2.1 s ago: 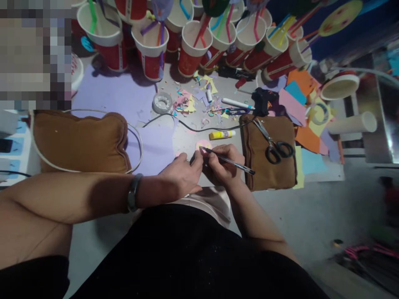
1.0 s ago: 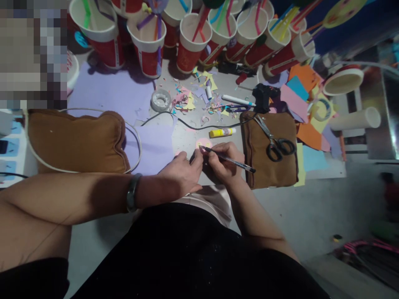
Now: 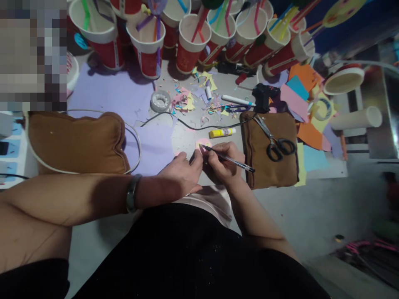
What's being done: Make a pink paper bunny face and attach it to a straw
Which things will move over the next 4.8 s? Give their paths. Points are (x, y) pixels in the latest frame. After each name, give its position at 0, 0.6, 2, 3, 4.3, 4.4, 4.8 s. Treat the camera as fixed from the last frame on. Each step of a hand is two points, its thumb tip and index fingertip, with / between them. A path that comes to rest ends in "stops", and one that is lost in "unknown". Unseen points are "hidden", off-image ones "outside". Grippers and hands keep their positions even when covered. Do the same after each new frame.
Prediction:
black gel pen: (227, 158) (227, 158) (227, 159) (242, 157) (238, 156) stops
right hand: (209, 151)/(212, 151) (209, 152)/(213, 152) (210, 152)/(213, 153) (223, 148)/(225, 150) (220, 148)/(223, 152) stops

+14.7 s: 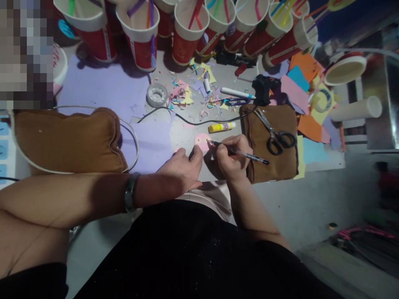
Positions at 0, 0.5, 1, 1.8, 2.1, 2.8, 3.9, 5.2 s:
black gel pen: (238, 152) (238, 152) (238, 152) (254, 160) (240, 157) (226, 155) stops
right hand: (219, 144)/(224, 148) (219, 143)/(223, 147) (219, 144)/(224, 148) (236, 146)/(242, 148) (220, 149)/(227, 149) (208, 148)/(212, 148) stops

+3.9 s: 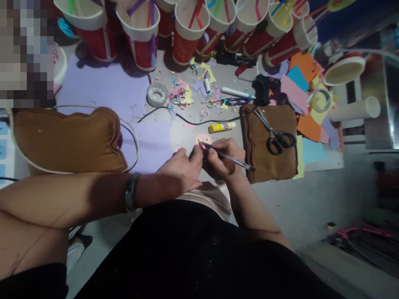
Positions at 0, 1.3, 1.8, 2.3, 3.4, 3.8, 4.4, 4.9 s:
black gel pen: (227, 156) (227, 156) (227, 156) (227, 156) (241, 153) (235, 152) stops
right hand: (209, 149)/(213, 150) (209, 149)/(212, 149) (209, 148)/(213, 149) (209, 149)/(213, 149) (222, 143)/(226, 147) (219, 143)/(222, 146) stops

